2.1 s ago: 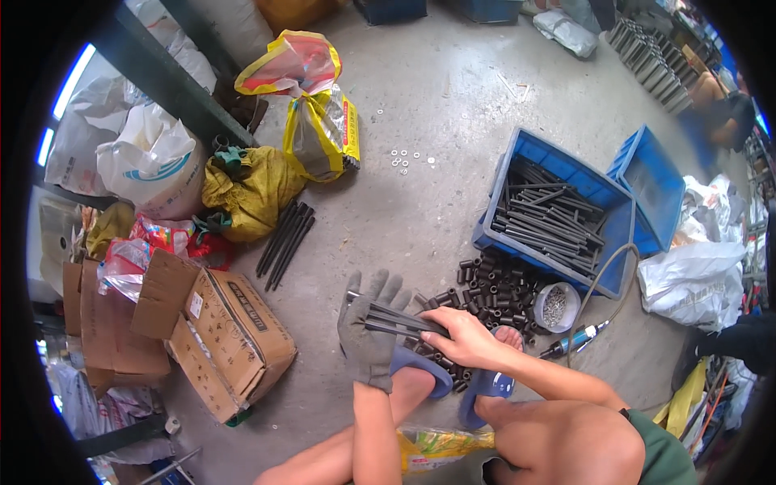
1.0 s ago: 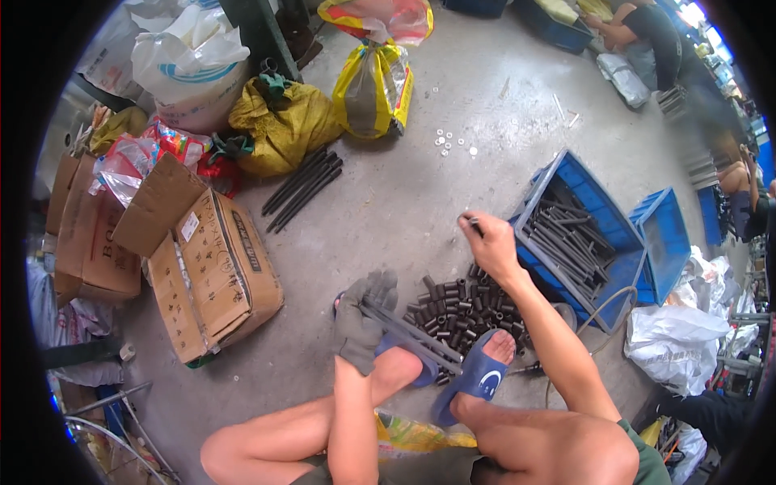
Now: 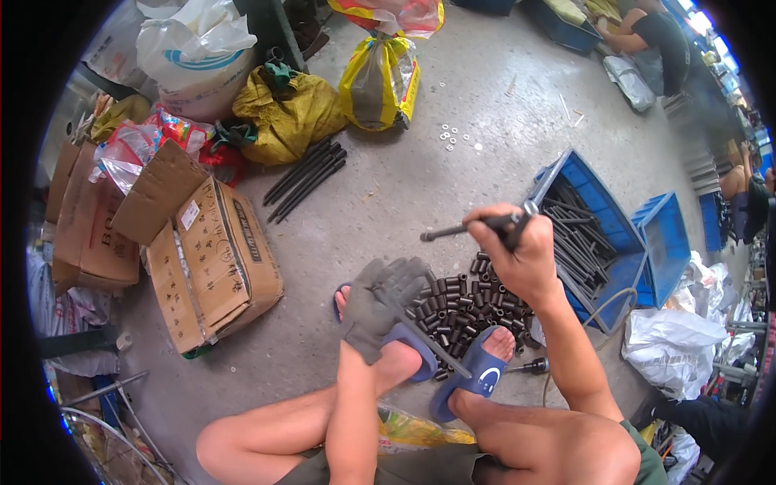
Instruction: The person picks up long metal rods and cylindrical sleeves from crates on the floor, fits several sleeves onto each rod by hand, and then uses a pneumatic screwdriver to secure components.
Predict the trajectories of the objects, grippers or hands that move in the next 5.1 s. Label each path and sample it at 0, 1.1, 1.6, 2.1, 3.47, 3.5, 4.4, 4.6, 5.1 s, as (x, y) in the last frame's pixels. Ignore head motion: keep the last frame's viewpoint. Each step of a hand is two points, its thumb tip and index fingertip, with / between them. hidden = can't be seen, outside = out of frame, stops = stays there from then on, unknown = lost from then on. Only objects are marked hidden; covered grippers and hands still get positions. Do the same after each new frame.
bunch of dark metal rods with end sleeves: (424, 339) (404, 310) (380, 247) (328, 210) (355, 252) (357, 253) (352, 238) (337, 210) (304, 187)
dark metal rod with end sleeve: (483, 226) (448, 216) hidden hidden hidden hidden hidden hidden hidden
left hand: (374, 262)/(402, 258) (385, 263)/(392, 249) (382, 231)/(391, 219) (319, 192)/(309, 191) (319, 260)/(317, 254) (320, 267)/(317, 260) (346, 253)/(340, 236) (327, 220)/(320, 211) (306, 192)/(292, 172)
right hand: (470, 225)/(469, 220) (428, 204)/(430, 204) (426, 339)/(424, 296) (438, 330)/(443, 316) (432, 317)/(435, 305) (433, 309)/(437, 295) (415, 242)/(416, 222) (437, 257)/(436, 240) (555, 257)/(552, 249)

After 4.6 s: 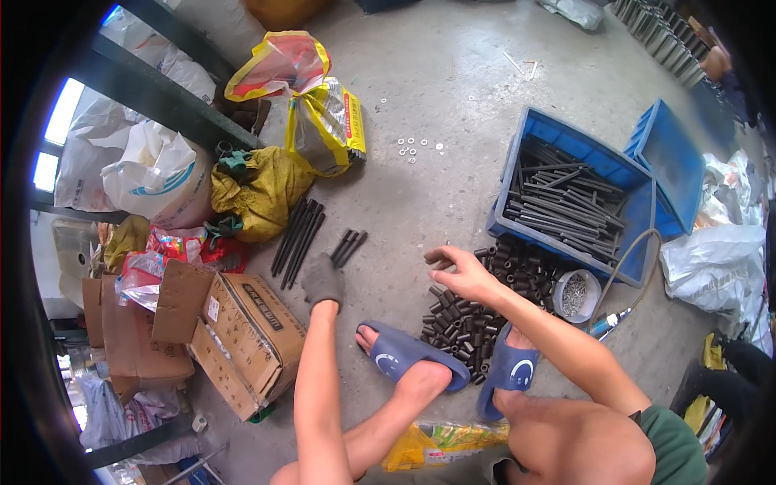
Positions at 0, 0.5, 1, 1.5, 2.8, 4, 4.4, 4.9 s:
bunch of dark metal rods with end sleeves: (339, 257) (304, 248) (326, 241) (320, 249) stops
bunch of dark metal rods: hidden hidden hidden (572, 187) (389, 284) (398, 287) stops
short black cylindrical sleeve: hidden hidden hidden hidden hidden (424, 263) (403, 278) (413, 271)
left hand: (335, 269)/(326, 263) (308, 251)/(290, 239) (336, 256)/(325, 239) (409, 263)/(397, 241) (403, 276)/(399, 265) (409, 284)/(403, 274) stops
right hand: (433, 274)/(429, 256) (548, 233)/(544, 225) (574, 210)/(576, 200) (569, 198)/(569, 191) (474, 279)/(476, 273) (424, 269)/(427, 258) (413, 283)/(401, 268) (412, 280)/(398, 266)

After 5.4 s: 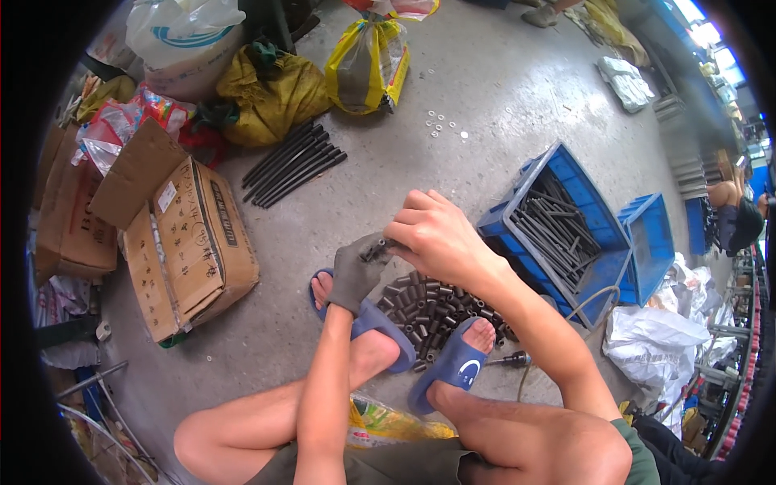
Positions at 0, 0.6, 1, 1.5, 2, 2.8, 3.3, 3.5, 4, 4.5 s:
bunch of dark metal rods: (375, 251) (395, 249) (392, 249) (380, 252) (357, 233) (347, 243) (340, 251) (344, 249) (333, 245) (354, 254)
short black cylindrical sleeve: (411, 239) (428, 243) (426, 244) hidden hidden hidden hidden hidden hidden hidden
short black cylindrical sleeve: (390, 242) (414, 244) (412, 244) hidden hidden hidden hidden hidden hidden hidden
short black cylindrical sleeve: hidden (463, 238) (429, 216) hidden hidden hidden hidden hidden hidden hidden
left hand: (388, 251)/(388, 236) (397, 252)/(398, 235) (395, 254)/(397, 236) (392, 252)/(393, 240) (367, 251)/(364, 250) (336, 249)/(327, 227) (356, 239)/(347, 222) (365, 238)/(359, 227) (333, 210)/(330, 218) (379, 237)/(371, 226)
right hand: (398, 249)/(394, 233) (464, 248)/(468, 241) (431, 222)/(428, 208) (399, 250)/(394, 240) (355, 243)/(355, 222) (331, 245)/(335, 231) (432, 267)/(441, 236) (542, 288)/(542, 286) (520, 318)/(526, 313) (527, 317)/(528, 311)

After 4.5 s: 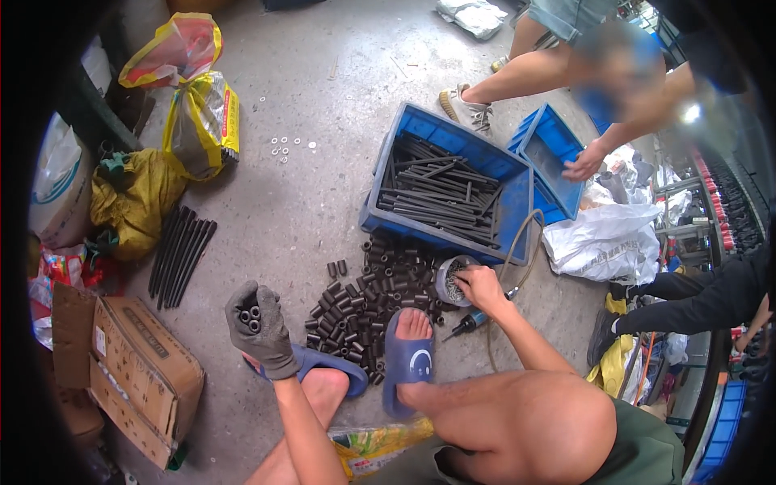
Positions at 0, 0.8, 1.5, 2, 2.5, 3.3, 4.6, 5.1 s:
bunch of dark metal rods: (250, 318) (249, 319) (248, 318) (256, 315) (250, 317) (251, 316) (267, 308) (271, 303)
left hand: (262, 291)/(251, 285) (262, 294)/(250, 288) (264, 293)/(252, 286) (270, 290)/(259, 283) (261, 292)/(252, 284) (262, 291)/(250, 285) (283, 293)/(269, 283) (280, 288)/(270, 282)
right hand: (455, 282)/(454, 275) (459, 289)/(462, 280) (454, 284)/(453, 275) (463, 280)/(464, 275) (450, 288)/(455, 283) (463, 270)/(470, 279) (262, 305)/(278, 302) (251, 300)/(257, 295)

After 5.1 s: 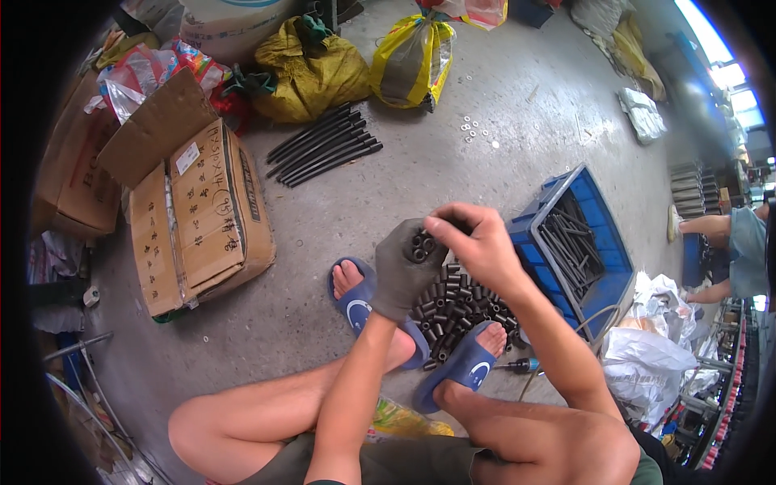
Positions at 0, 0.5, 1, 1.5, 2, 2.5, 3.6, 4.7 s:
bunch of dark metal rods: (421, 246) (417, 245) (405, 249) (375, 237) (398, 243) (424, 250) (447, 236) (444, 255)
blue and silver pneumatic screwdriver: hidden hidden hidden (526, 362) (534, 377) (609, 287) (526, 207) (577, 256)
left hand: (439, 239)/(433, 228) (440, 241)/(432, 228) (432, 246)/(419, 236) (403, 218)/(394, 227) (424, 235)/(418, 234) (450, 233)/(436, 239) (471, 232)/(461, 223) (469, 250)/(452, 251)
right hand: (426, 231)/(427, 231) (424, 241)/(427, 233) (431, 258)/(450, 228) (544, 363)/(540, 367) (534, 361)/(529, 362) (617, 280)/(604, 265) (466, 204)/(482, 187) (525, 242)/(533, 218)

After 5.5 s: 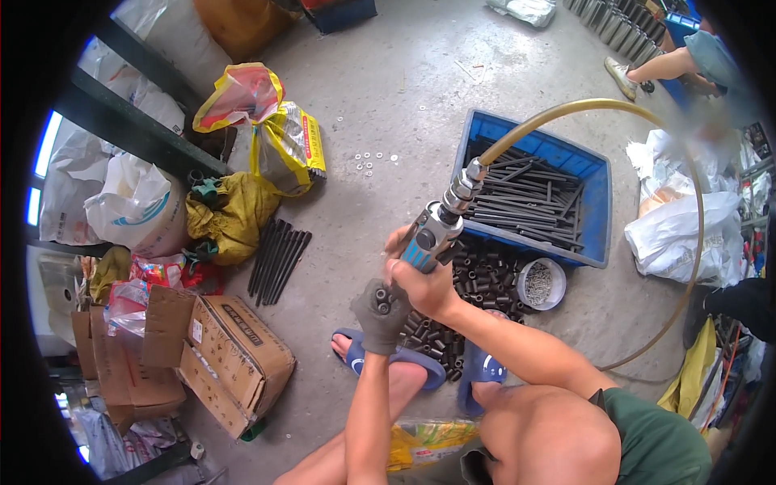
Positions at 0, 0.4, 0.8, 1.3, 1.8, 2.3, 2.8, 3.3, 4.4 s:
bunch of dark metal rods: (383, 299) (388, 298) (402, 297) (397, 294) (366, 306) (345, 260) (271, 245) (261, 259) (262, 252)
blue and silver pneumatic screwdriver: (430, 238) (462, 269) (464, 266) (456, 261) (619, 266) (521, 378) (520, 330) (552, 320) (565, 327)
left hand: (400, 286)/(390, 283) (416, 284)/(396, 288) (424, 283)/(409, 285) (422, 276)/(408, 277) (401, 284)/(387, 290) (364, 266)/(364, 274) (280, 258)/(256, 252) (293, 271)/(263, 265) (407, 279)/(396, 261)
right hand: (389, 262)/(389, 253) (407, 284)/(403, 249) (411, 282)/(417, 261) (404, 275)/(404, 250) (617, 247)/(609, 229) (485, 467)/(481, 439) (499, 430)/(494, 411) (518, 430)/(520, 405) (503, 219)/(503, 199)

